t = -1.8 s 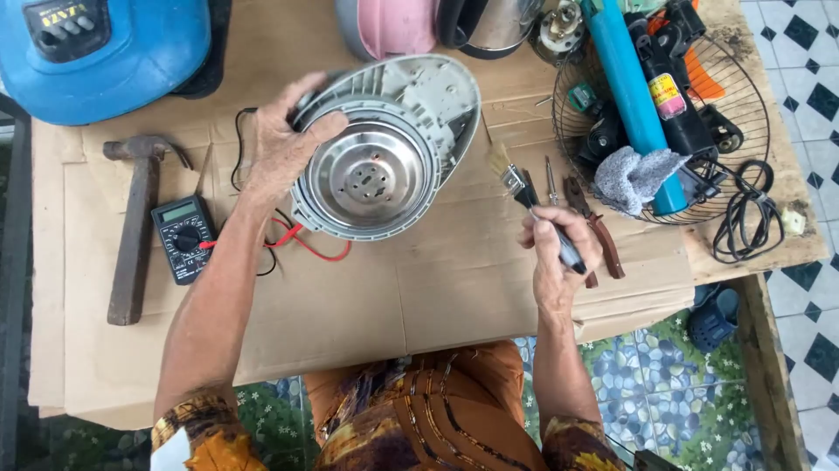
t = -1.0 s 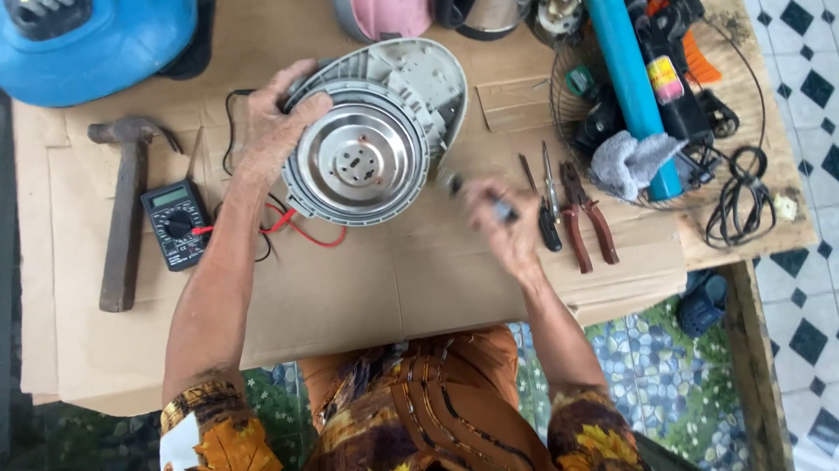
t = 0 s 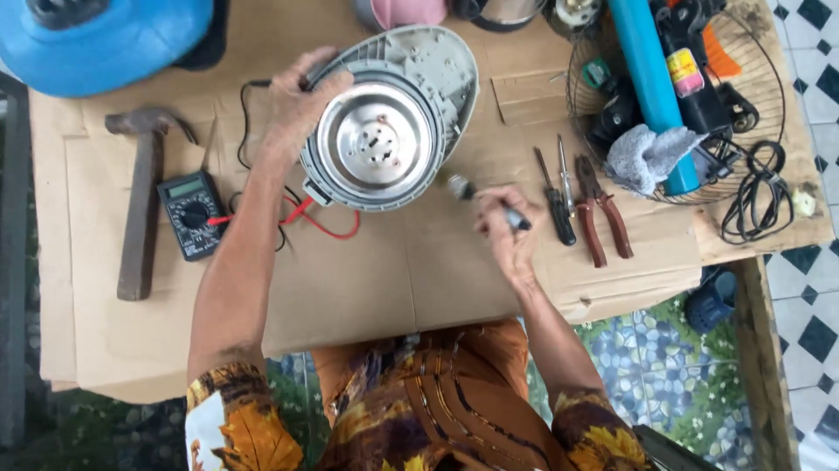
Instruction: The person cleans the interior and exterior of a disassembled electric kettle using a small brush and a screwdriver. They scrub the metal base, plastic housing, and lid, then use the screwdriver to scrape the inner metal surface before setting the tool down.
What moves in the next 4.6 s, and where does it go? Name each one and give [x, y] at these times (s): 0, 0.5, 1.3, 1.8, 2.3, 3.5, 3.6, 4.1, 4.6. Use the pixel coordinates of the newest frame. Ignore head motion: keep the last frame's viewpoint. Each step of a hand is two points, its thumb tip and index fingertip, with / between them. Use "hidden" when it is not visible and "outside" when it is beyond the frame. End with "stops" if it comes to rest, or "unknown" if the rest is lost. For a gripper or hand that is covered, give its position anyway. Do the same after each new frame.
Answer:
grey plastic kettle lid with round steel plate: [389, 120] [389, 122] [393, 122] [401, 126] [409, 128] [410, 128] [415, 130] [423, 133] [425, 131]
small paintbrush with grey and black handle: [485, 203] [459, 221] [498, 160] [456, 233] [448, 255] [495, 225] [526, 209] [531, 175] [522, 128]
left hand: [353, 81]/[340, 55] [351, 75]/[340, 57] [361, 74]/[347, 54] [386, 72]/[369, 51] [407, 74]/[384, 47] [403, 81]/[382, 51] [408, 86]/[383, 51] [422, 95]/[392, 58] [411, 88]/[395, 59]
right hand: [485, 205]/[478, 208] [467, 208]/[459, 212] [507, 149]/[502, 160] [454, 226]/[447, 229] [448, 260]/[437, 253] [498, 228]/[491, 219] [526, 212]/[518, 207] [542, 164]/[529, 172] [536, 135]/[526, 132]

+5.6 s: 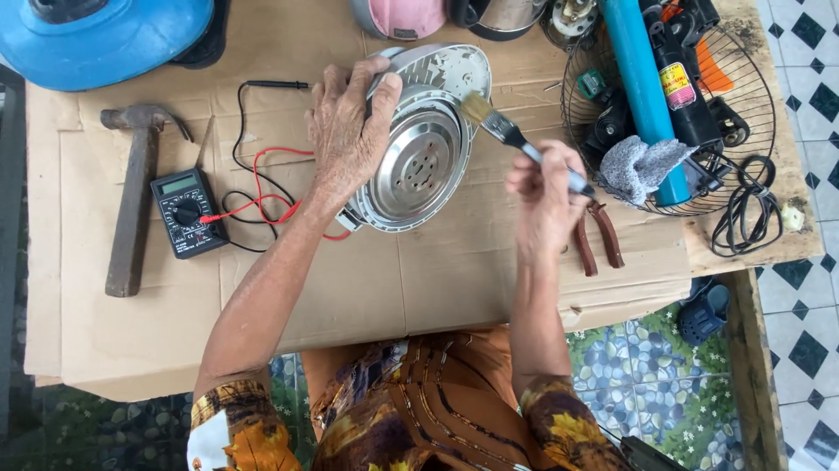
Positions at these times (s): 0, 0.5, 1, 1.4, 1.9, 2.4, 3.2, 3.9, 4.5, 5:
small paintbrush with grey and black handle: [528, 148] [442, 189] [488, 224] [504, 188] [490, 218] [516, 181] [522, 212] [509, 193] [500, 210] [466, 253]
left hand: [390, 80]/[387, 67] [367, 58]/[387, 67] [399, 92]/[384, 64] [397, 99]/[395, 67] [402, 105]/[398, 69] [395, 108]/[388, 73] [406, 110]/[395, 72] stops
right hand: [554, 152]/[542, 150] [467, 191]/[453, 193] [492, 227]/[484, 220] [496, 201]/[497, 193] [490, 225]/[487, 216] [544, 194]/[529, 184] [514, 223]/[510, 217] [502, 211]/[497, 203] [534, 236]/[503, 223] [473, 263]/[472, 248]

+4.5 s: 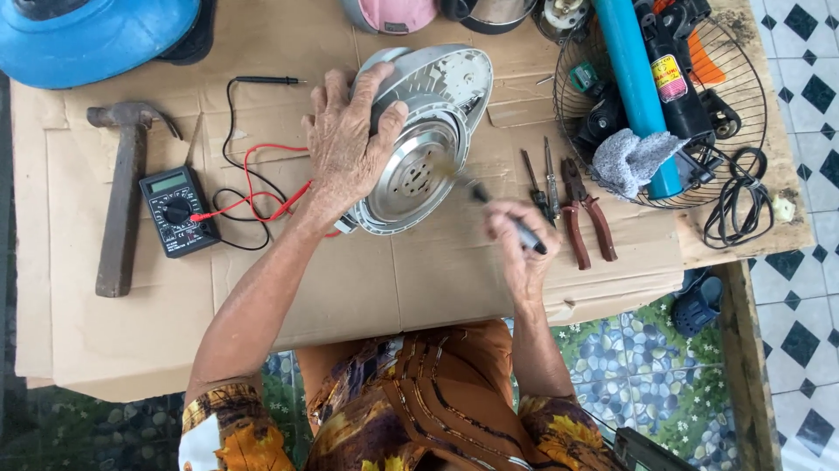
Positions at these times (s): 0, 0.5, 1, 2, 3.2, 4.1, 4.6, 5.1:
small paintbrush with grey and black handle: [492, 207] [458, 249] [509, 198] [512, 200] [471, 224] [469, 223] [477, 232] [470, 232]
left hand: [400, 106]/[388, 68] [399, 104]/[387, 66] [401, 103]/[387, 66] [423, 116]/[405, 73] [417, 123]/[401, 77] [422, 129]/[401, 78] [431, 129]/[407, 81] [428, 123]/[404, 76]
right hand: [525, 233]/[495, 220] [464, 259]/[464, 245] [501, 214]/[505, 207] [528, 204]/[522, 204] [494, 224]/[488, 223] [482, 216]/[476, 218] [483, 225]/[478, 226] [474, 233]/[468, 231]

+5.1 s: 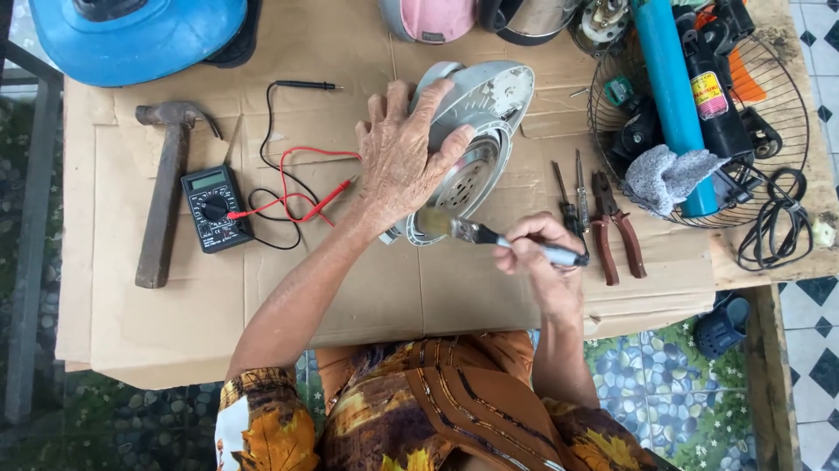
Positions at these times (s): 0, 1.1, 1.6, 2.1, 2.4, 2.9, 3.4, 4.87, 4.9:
grey plastic kettle lid with round steel plate: [459, 149] [460, 158] [450, 156] [444, 156] [440, 152] [433, 155] [425, 155] [431, 157] [433, 154]
small paintbrush with grey and black handle: [505, 241] [581, 104] [599, 87] [565, 97] [526, 118] [506, 126] [487, 111] [505, 131] [509, 120]
left hand: [469, 131]/[446, 85] [464, 130]/[471, 89] [425, 140]/[431, 88] [411, 138]/[419, 93] [399, 126]/[406, 85] [389, 125]/[400, 87] [378, 124]/[387, 89] [408, 101]/[423, 70] [406, 99]/[423, 69]
right hand: [509, 242]/[503, 240] [593, 79]/[589, 92] [608, 70]/[597, 82] [564, 95]/[559, 109] [542, 101]/[531, 106] [503, 129]/[499, 128] [477, 108]/[471, 104] [500, 124]/[492, 128] [505, 119]/[497, 122]

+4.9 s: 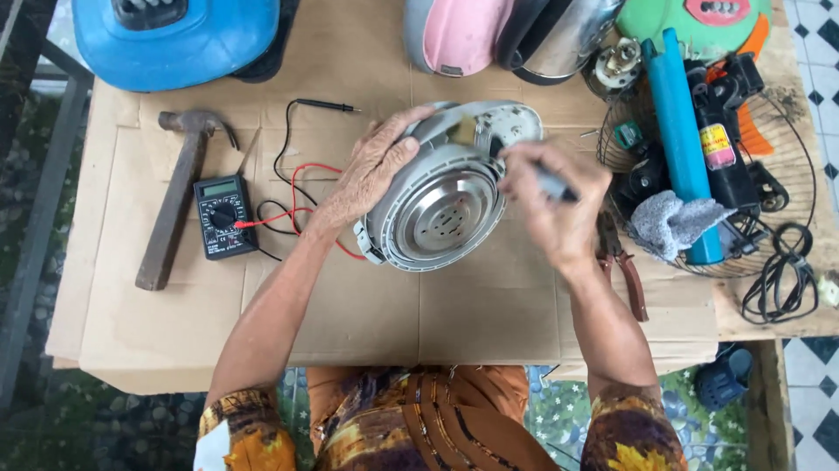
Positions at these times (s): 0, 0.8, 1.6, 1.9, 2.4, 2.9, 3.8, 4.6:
small paintbrush with grey and black handle: [516, 162] [511, 174] [524, 164] [497, 161] [461, 177] [455, 178] [427, 189] [422, 185]
left hand: [419, 134]/[437, 106] [428, 119]/[442, 91] [421, 121]/[438, 96] [418, 117]/[439, 97] [415, 124]/[429, 120] [394, 195]/[408, 142] [381, 202]/[403, 136] [384, 169]/[407, 118]
right hand: [513, 162]/[505, 163] [499, 174]/[489, 170] [507, 187]/[494, 160] [496, 181]/[482, 172] [475, 203]/[456, 180] [465, 204]/[441, 178] [440, 205]/[421, 199] [457, 215]/[427, 213]

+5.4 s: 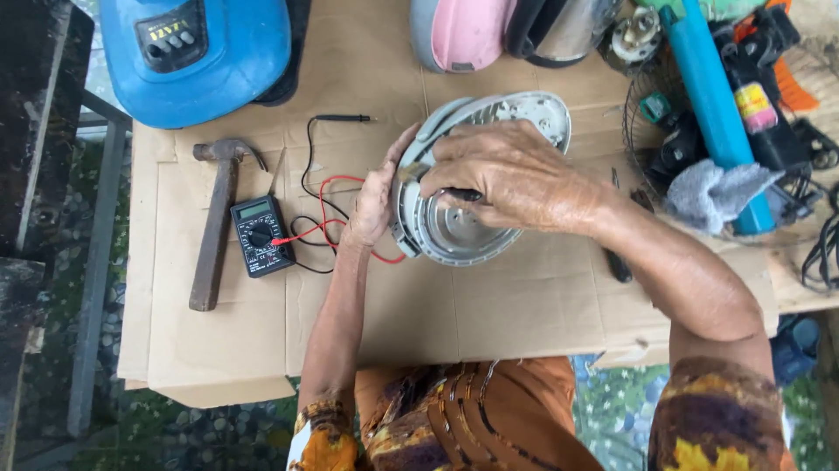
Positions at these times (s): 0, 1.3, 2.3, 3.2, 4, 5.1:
small paintbrush with grey and black handle: [439, 186] [437, 237] [463, 261] [477, 292] [485, 301] [521, 307]
left hand: [399, 162]/[419, 120] [427, 157]/[426, 131] [465, 154]/[439, 142] [469, 161]/[421, 125] [471, 161]/[434, 133] [454, 159]/[423, 139]
right hand: [443, 212]/[433, 210] [428, 238]/[424, 231] [446, 266]/[443, 260] [462, 298]/[462, 291] [483, 313]/[467, 306] [521, 322]/[511, 316]

